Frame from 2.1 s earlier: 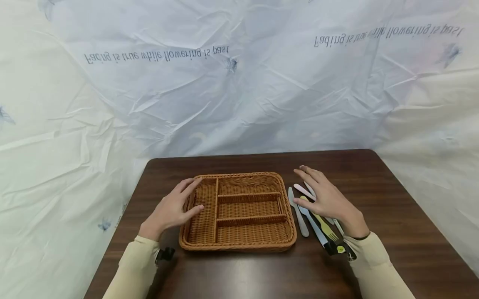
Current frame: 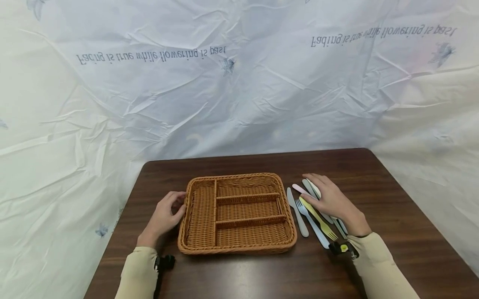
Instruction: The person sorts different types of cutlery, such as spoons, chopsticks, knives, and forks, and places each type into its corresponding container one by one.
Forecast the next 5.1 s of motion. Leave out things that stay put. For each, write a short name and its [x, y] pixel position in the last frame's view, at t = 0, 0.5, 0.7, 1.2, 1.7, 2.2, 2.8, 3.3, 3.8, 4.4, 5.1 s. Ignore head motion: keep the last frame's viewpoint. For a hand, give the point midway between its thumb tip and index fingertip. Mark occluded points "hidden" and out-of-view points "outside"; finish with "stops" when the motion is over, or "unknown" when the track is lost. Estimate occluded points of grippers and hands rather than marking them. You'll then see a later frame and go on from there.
pink plastic fork: [306, 194] [306, 194] [306, 194] [306, 194] [308, 196] [310, 193] [303, 188] [294, 189] [278, 197] [262, 210] [256, 234]
right hand: [306, 187] [308, 186] [308, 189] [309, 194] [311, 197] [312, 193] [302, 188] [291, 190] [277, 198] [262, 213] [254, 216]

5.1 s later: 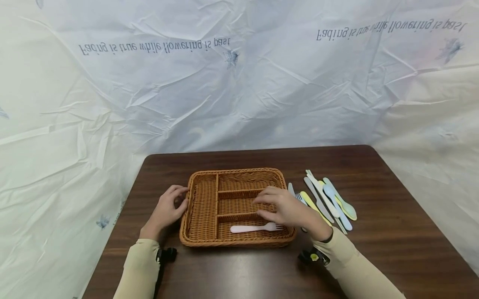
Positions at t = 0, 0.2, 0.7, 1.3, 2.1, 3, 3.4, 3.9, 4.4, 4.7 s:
yellow plastic fork: [317, 213] [317, 213] [317, 213] [317, 213] [317, 213] [321, 214] [321, 215] [320, 209] [315, 202] [311, 199]
right hand: [256, 211] [257, 208] [269, 196] [291, 183] [303, 192] [308, 197] [308, 197] [307, 190] [301, 182] [295, 179]

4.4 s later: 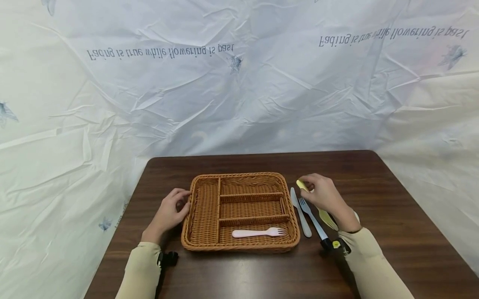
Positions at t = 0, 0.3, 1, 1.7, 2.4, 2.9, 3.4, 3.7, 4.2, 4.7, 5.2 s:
yellow plastic fork: [317, 206] [313, 203] [292, 202] [272, 206] [267, 213] [257, 221] [258, 240] stops
right hand: [303, 187] [297, 183] [275, 186] [257, 202] [251, 210] [242, 221] [247, 219] [252, 213] [271, 196] [286, 193] [294, 196]

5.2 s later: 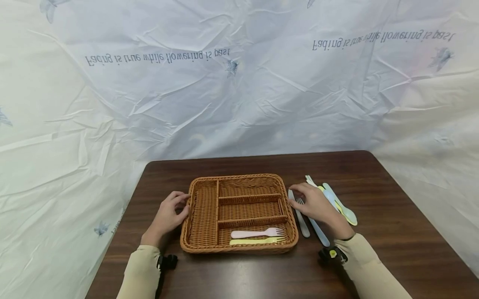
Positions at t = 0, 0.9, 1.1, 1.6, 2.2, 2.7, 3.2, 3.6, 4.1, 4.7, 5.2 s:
blue plastic fork: [314, 225] [314, 225] [314, 225] [313, 221] [313, 221] [313, 217] [310, 208] [303, 202] [291, 198] [276, 201] [267, 208]
right hand: [291, 197] [301, 203] [302, 203] [302, 204] [302, 205] [302, 200] [296, 193] [288, 188] [276, 186] [260, 193] [250, 202]

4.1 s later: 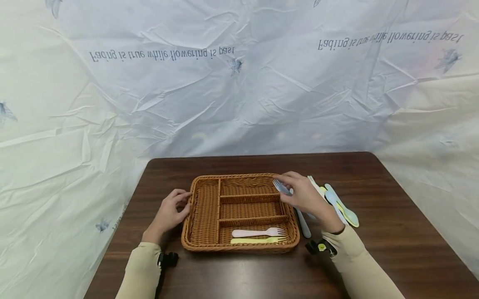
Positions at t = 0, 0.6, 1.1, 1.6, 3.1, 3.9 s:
blue plastic fork: [293, 199] [279, 202] [269, 208] [252, 228] [253, 236] [253, 236]
right hand: [278, 186] [262, 192] [252, 201] [239, 217] [274, 190] [292, 184]

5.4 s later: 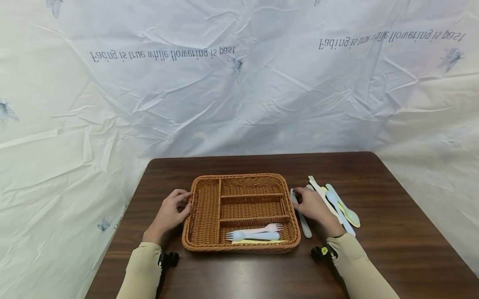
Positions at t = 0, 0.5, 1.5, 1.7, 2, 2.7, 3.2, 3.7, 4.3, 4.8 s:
pale gray plastic knife: [300, 213] [300, 213] [303, 208] [303, 206] [303, 202] [303, 196] [295, 191] [285, 186] [274, 189] [262, 193]
right hand: [294, 198] [294, 201] [296, 198] [297, 196] [298, 192] [295, 184] [289, 181] [281, 179] [270, 182] [261, 188]

